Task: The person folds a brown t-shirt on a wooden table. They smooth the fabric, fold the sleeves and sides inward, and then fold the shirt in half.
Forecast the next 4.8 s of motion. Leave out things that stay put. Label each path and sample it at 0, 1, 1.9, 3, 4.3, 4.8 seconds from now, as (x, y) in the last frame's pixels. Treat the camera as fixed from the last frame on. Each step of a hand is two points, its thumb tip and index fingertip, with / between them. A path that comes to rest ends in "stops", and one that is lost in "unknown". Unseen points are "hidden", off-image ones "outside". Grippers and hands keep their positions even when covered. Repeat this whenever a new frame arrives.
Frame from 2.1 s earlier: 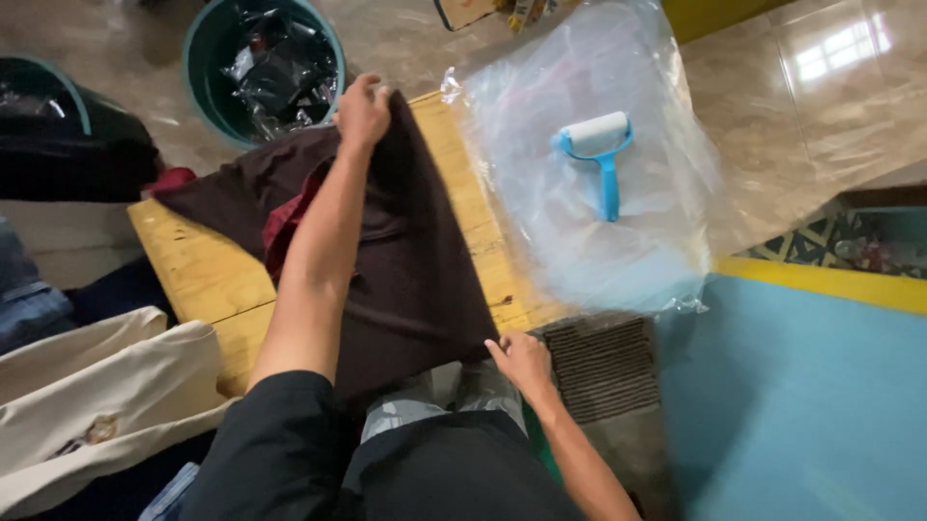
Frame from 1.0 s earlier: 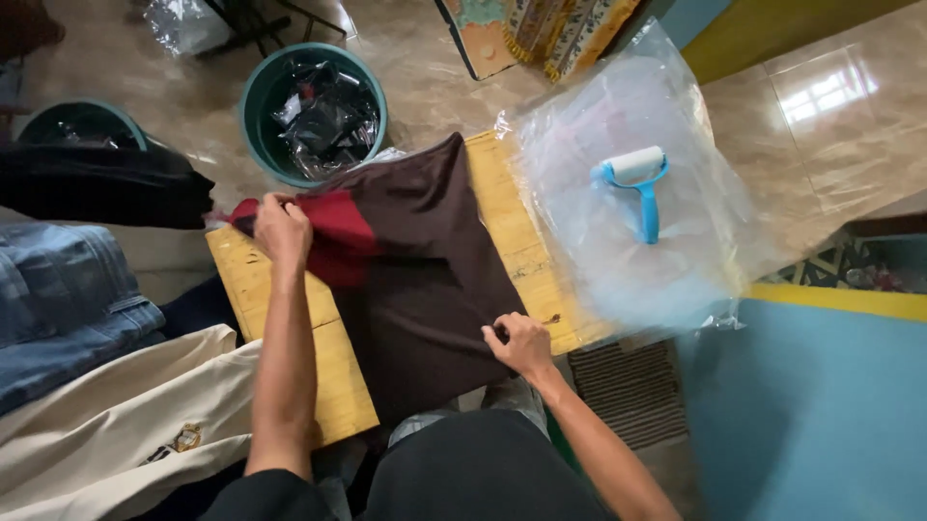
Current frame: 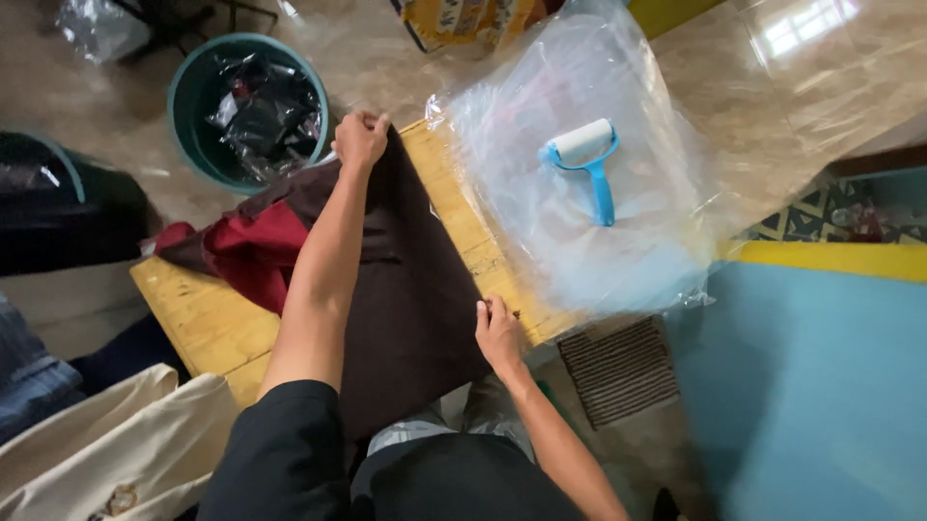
brown t-shirt with red sleeves: (384, 282) (362, 288) (373, 281) (385, 308) (359, 303) (373, 291)
left hand: (385, 118)/(373, 119) (314, 291)/(274, 271) (443, 379)/(451, 386) (503, 412)/(494, 418) (316, 326)/(278, 325) (265, 289)/(252, 298)
right hand: (479, 305)/(483, 302) (414, 297)/(416, 262) (526, 362)/(527, 353) (510, 383)/(516, 376) (436, 316)/(435, 294) (394, 192)/(393, 157)

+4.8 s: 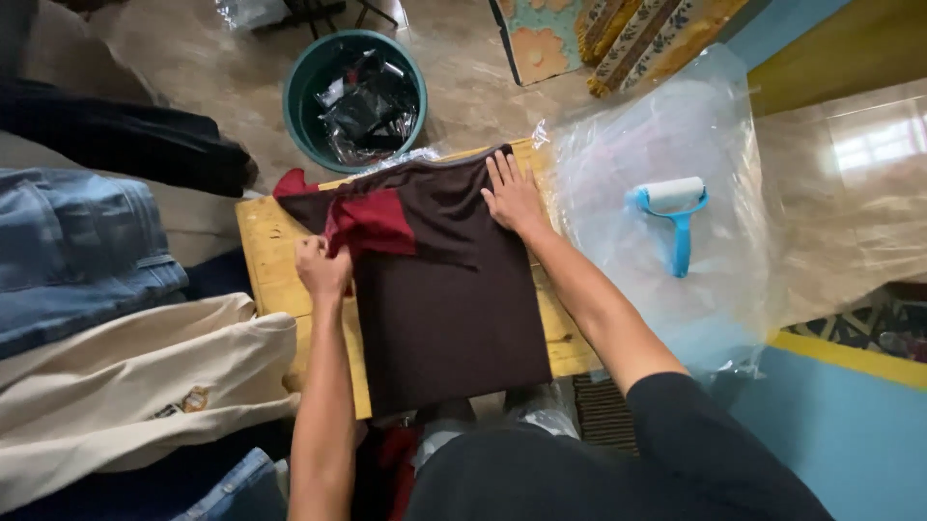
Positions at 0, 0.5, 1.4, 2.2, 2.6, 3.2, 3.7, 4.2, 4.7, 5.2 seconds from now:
brown t-shirt with red sleeves: (439, 275) (435, 265) (442, 270) (441, 266) (430, 257) (430, 260) (436, 263) (433, 262) (421, 261) (427, 250)
left hand: (345, 246)/(333, 251) (495, 381)/(488, 369) (504, 173)/(508, 154) (497, 152)/(493, 137) (462, 271)/(455, 281) (449, 268)/(432, 265) (499, 177)/(507, 158) (498, 167)/(492, 157) (477, 193)/(469, 164) (449, 261)/(446, 266)
right hand: (482, 189)/(490, 158) (487, 186)/(495, 189) (532, 346)/(549, 336) (516, 347)/(522, 352) (515, 361)/(529, 347) (523, 385)/(544, 389) (527, 355)/(538, 360) (527, 356)/(543, 345) (525, 355)/(543, 352) (482, 146)/(497, 142)

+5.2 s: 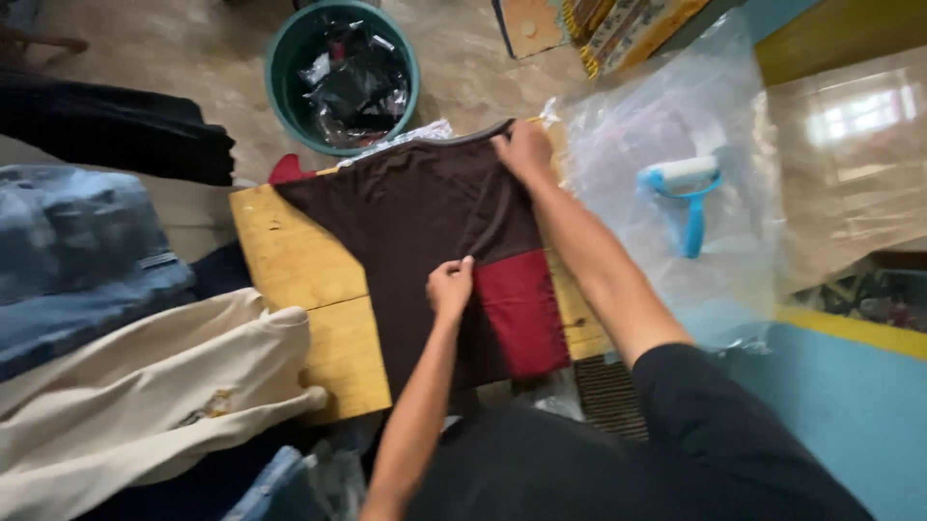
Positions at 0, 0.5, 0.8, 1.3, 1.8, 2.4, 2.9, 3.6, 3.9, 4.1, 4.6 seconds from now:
brown t-shirt with red sleeves: (442, 249) (440, 252) (443, 253) (444, 261) (435, 250) (456, 261) (452, 275) (456, 286) (452, 290) (443, 284) (445, 274)
left hand: (466, 259)/(462, 264) (459, 262)/(440, 251) (510, 286)/(495, 250) (526, 311)/(513, 272) (515, 312)/(504, 276) (510, 286)/(500, 251) (529, 391)/(518, 388) (533, 391)/(520, 391) (479, 345)/(467, 331) (436, 319)/(418, 293) (443, 354)/(428, 338)
right hand: (496, 138)/(511, 133) (500, 132)/(511, 125) (469, 196)/(477, 160) (462, 188)/(474, 148) (518, 318)/(528, 290) (524, 320)/(538, 294) (551, 370)/(561, 361) (553, 373)/(561, 368) (538, 350)/(540, 334) (500, 297)/(505, 266) (503, 340)/(510, 308)

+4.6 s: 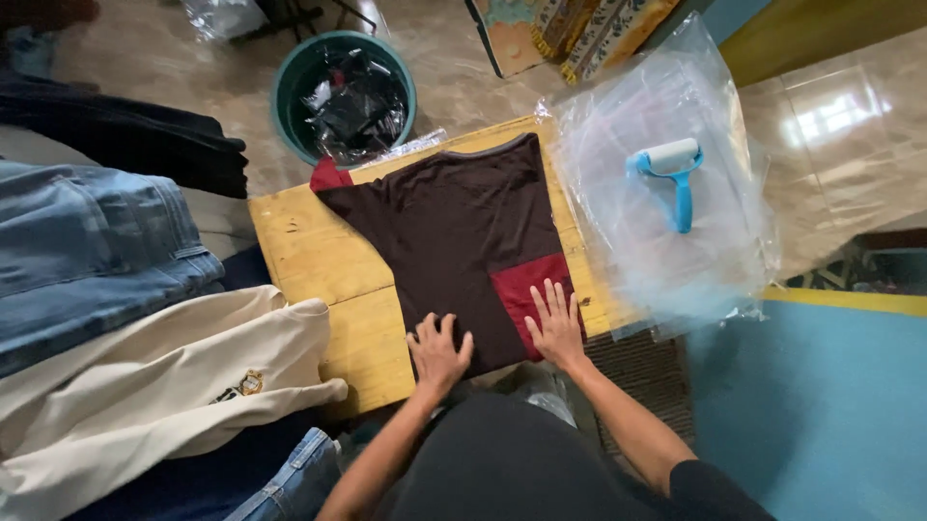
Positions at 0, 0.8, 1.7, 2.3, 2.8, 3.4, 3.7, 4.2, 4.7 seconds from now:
left hand: (467, 331)/(450, 316) (359, 230)/(335, 236) (338, 259)/(302, 266) (395, 332)/(352, 284) (345, 293)/(350, 308) (498, 291)/(490, 296) (405, 194)/(411, 184) (416, 170)/(415, 170) (414, 164)/(417, 159)
right hand: (524, 313)/(528, 281) (478, 201)/(494, 169) (472, 207)/(487, 176) (414, 210)/(404, 194) (403, 184)/(405, 151) (507, 256)/(508, 251) (470, 209)/(478, 186) (452, 179)/(457, 175) (458, 179)/(463, 177)

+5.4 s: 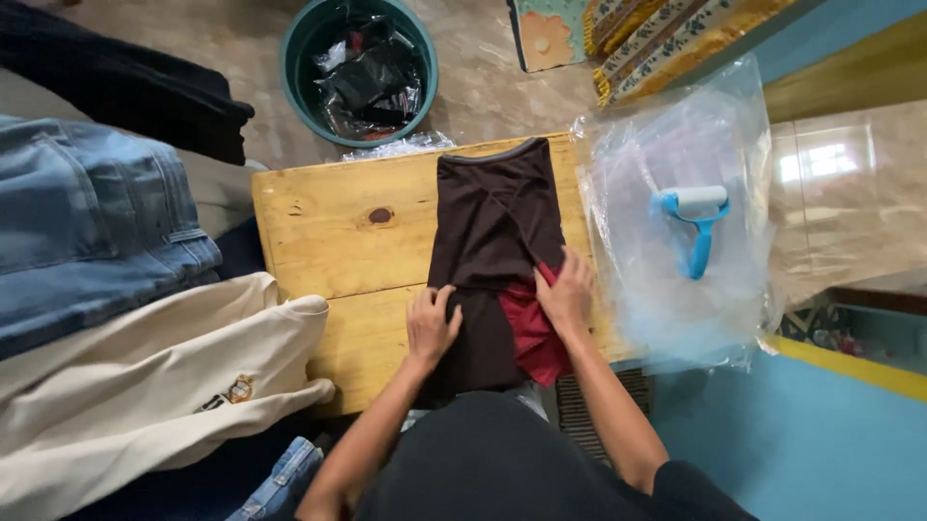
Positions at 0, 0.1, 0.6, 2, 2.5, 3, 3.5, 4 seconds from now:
left hand: (456, 307)/(450, 286) (452, 314)/(446, 292) (443, 311)/(421, 286) (490, 383)/(475, 389) (439, 188)/(450, 169) (431, 152)/(427, 150) (458, 165)/(452, 162) (436, 158)/(425, 149)
right hand: (533, 270)/(563, 251) (536, 288)/(569, 269) (583, 235)/(575, 223) (521, 211)/(513, 176) (468, 327)/(487, 324) (491, 325)/(495, 315) (480, 330)/(490, 311) (482, 332)/(491, 318)

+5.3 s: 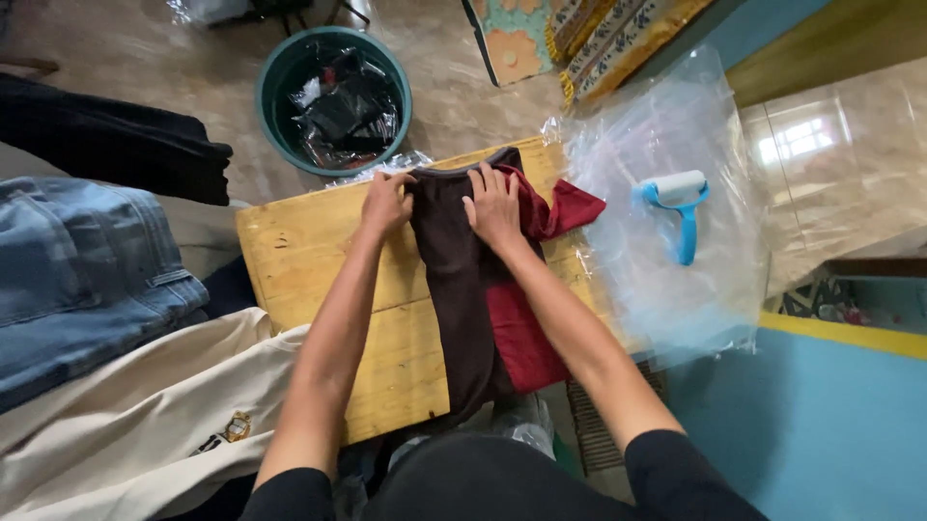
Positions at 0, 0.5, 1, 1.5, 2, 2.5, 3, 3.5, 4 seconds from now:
left hand: (411, 196)/(415, 181) (396, 199)/(408, 172) (407, 180)/(407, 175) (409, 183)/(398, 167) (444, 211)/(429, 180) (436, 254)/(418, 220) (469, 296)/(449, 264) (465, 283)/(446, 250) (439, 357)/(416, 338)
right hand: (466, 202)/(472, 174) (501, 207)/(502, 180) (480, 194)/(483, 177) (485, 202)/(477, 173) (450, 243)/(457, 205) (496, 265)/(494, 247) (544, 180)/(549, 169) (466, 369)/(473, 356) (457, 359)/(457, 355)

